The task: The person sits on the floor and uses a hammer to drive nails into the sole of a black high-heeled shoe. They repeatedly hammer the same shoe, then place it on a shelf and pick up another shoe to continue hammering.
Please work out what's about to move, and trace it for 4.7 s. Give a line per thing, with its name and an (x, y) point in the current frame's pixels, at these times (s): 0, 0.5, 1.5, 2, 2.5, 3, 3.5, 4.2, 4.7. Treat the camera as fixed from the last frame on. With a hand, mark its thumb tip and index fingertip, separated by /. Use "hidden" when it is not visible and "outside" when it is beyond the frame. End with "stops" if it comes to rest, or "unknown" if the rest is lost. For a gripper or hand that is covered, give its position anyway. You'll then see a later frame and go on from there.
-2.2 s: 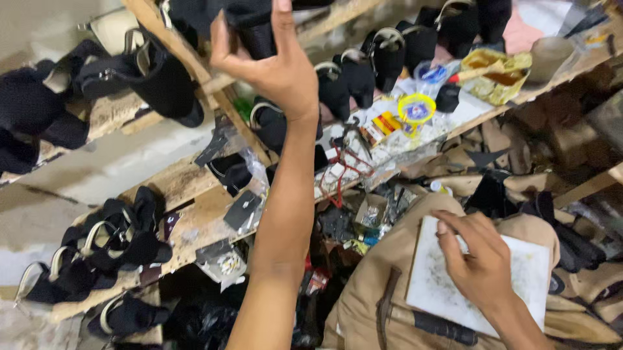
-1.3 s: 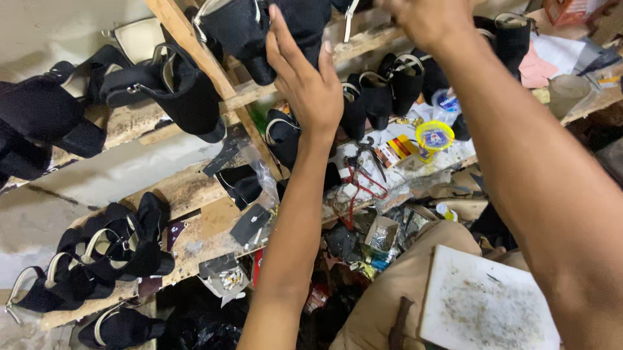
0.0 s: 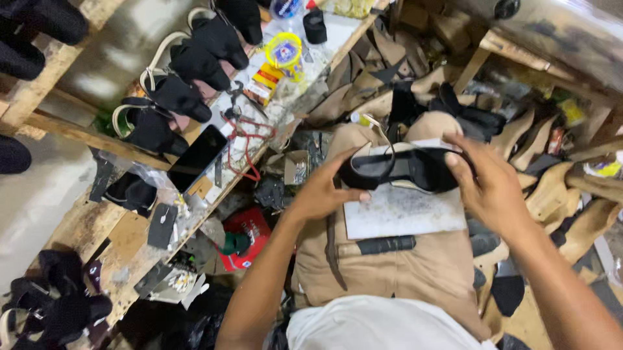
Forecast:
black pointed high-heeled shoe with cream lining: (409, 169) (390, 167) (413, 179) (420, 171) (419, 176) (419, 176) (419, 176) (424, 173) (426, 177)
hammer with black-wrapped wooden handle: (364, 247) (364, 247) (364, 247) (364, 247) (364, 247) (364, 247) (340, 257) (435, 191) (403, 193)
left hand: (365, 200)/(358, 148) (355, 170)/(338, 143) (333, 152)/(338, 153) (335, 175)/(335, 162) (268, 141)/(268, 136) (297, 166)/(297, 166) (294, 166)/(290, 158) (365, 182)/(362, 166) (365, 186)/(355, 166)
right hand: (440, 173)/(439, 147) (401, 172)/(400, 151) (346, 183)/(348, 145) (355, 190)/(345, 155) (361, 216)/(357, 201) (369, 272)/(363, 256) (352, 271)/(338, 256) (427, 202)/(426, 174) (417, 223)/(420, 184)

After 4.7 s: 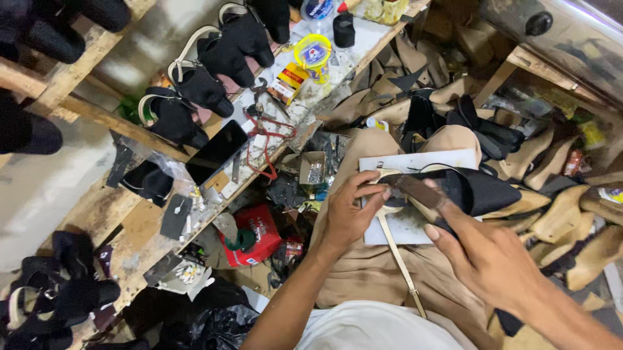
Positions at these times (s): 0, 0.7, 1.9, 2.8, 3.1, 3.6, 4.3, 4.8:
black pointed high-heeled shoe with cream lining: (448, 191) (446, 185) (439, 180) (443, 181) (448, 183) (445, 182) stops
hammer with black-wrapped wooden handle: (428, 206) (594, 249) (449, 193) (451, 195) (446, 192) (420, 196) (429, 196) (512, 243)
left hand: (387, 195)/(378, 174) (398, 203)/(376, 141) (315, 162)/(316, 164) (368, 180)/(366, 163) (384, 182)/(380, 158) (383, 183)/(374, 156) (390, 201)/(369, 149) (386, 200)/(366, 148)
right hand: (440, 237)/(445, 198) (507, 234)/(503, 206) (446, 216)/(455, 217) (440, 214)/(449, 219) (441, 217)/(447, 205) (427, 221)/(443, 207) (440, 225)/(450, 211) (445, 222)/(454, 212)

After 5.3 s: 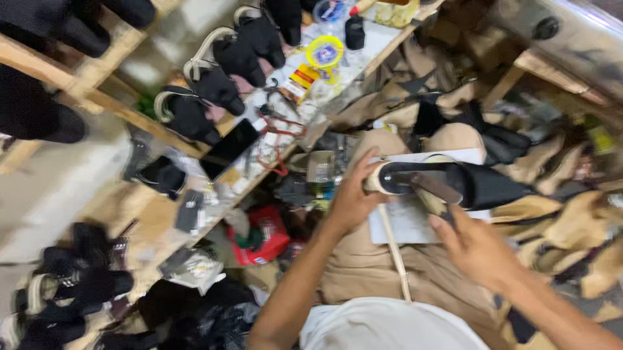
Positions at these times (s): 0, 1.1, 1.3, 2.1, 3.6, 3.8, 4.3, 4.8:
hammer with black-wrapped wooden handle: (435, 202) (459, 200) (458, 196) (460, 229) (429, 217) (447, 220) (479, 219) (447, 196)
left hand: (386, 200)/(370, 147) (331, 171)/(325, 172) (338, 174)/(333, 165) (391, 190)/(394, 163) (395, 201)/(379, 146) (356, 175)/(348, 143) (324, 162)/(324, 163) (320, 164)/(322, 163)
right hand: (443, 224)/(456, 219) (456, 219)/(452, 237) (455, 216)/(448, 235) (454, 241)/(452, 241) (446, 248)/(451, 244) (456, 243)/(450, 225) (474, 241)/(462, 247) (447, 221)/(444, 234)

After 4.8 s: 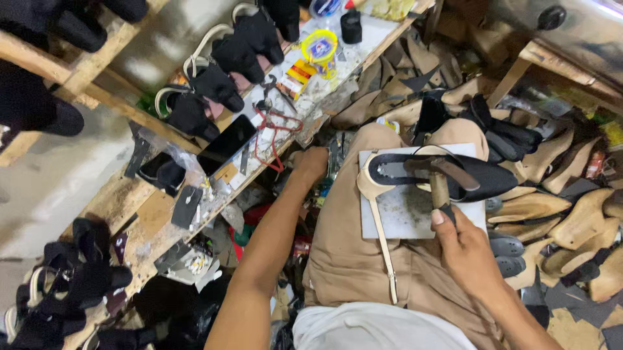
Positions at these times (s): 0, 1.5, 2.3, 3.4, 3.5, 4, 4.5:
hammer with black-wrapped wooden handle: (440, 192) (445, 184) (435, 188) (448, 188) (425, 182) (478, 172) (428, 181)
left hand: (319, 163)/(321, 162) (321, 157)/(322, 153) (344, 150)/(342, 139) (385, 175)/(377, 141) (385, 177)/(374, 141) (386, 178)/(372, 137) (384, 182)/(367, 138)
right hand: (440, 216)/(438, 230) (441, 206)/(438, 228) (433, 212)/(436, 225) (447, 218)/(447, 184) (444, 217)/(443, 183) (476, 201)/(483, 157) (447, 212)/(446, 180)

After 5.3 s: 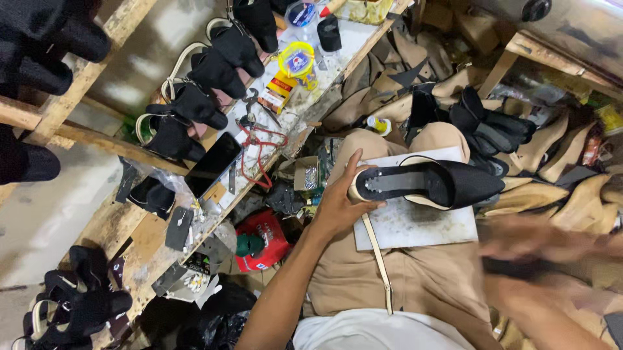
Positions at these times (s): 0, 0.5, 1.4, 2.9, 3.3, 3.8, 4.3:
black pointed high-heeled shoe with cream lining: (426, 183) (428, 184) (376, 121) (414, 175) (417, 176) (413, 171) (354, 164)
hammer with black-wrapped wooden handle: (545, 258) (487, 189) (407, 235) (404, 250) stops
left hand: (381, 210)/(359, 149) (382, 210)/(357, 149) (326, 167)/(324, 139) (360, 163)/(344, 123) (363, 181)/(346, 144) (355, 196)/(346, 141) (347, 184)/(317, 133)
right hand: (461, 213)/(452, 216) (461, 215)/(454, 235) (424, 254)/(440, 231) (374, 196)/(375, 154) (375, 193)/(380, 144) (388, 206)/(392, 173) (428, 187)/(428, 173)

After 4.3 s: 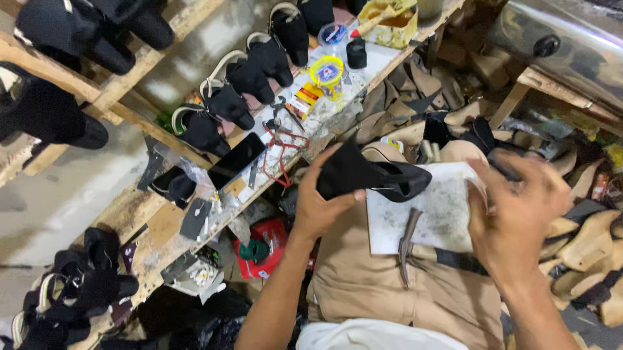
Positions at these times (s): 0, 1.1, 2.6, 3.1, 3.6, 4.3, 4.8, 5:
black high-heeled shoe with ankle strap: (138, 19) (138, 19) (138, 19) outside (150, 17) stops
black pointed high-heeled shoe with cream lining: (372, 175) (401, 193) outside outside outside outside hidden hidden
black pointed high-heeled shoe with ankle strap: hidden hidden hidden outside outside (347, 30) (450, 194) (449, 198)
left hand: (363, 195)/(338, 145) (377, 237)/(360, 193) (173, 21)/outside (194, 7)/outside (186, 19)/(110, 20) (335, 88)/(307, 51) (389, 189)/(396, 145) (390, 211)/(393, 160)
right hand: (441, 204)/(442, 191) (412, 201)/(405, 210) outside outside unknown

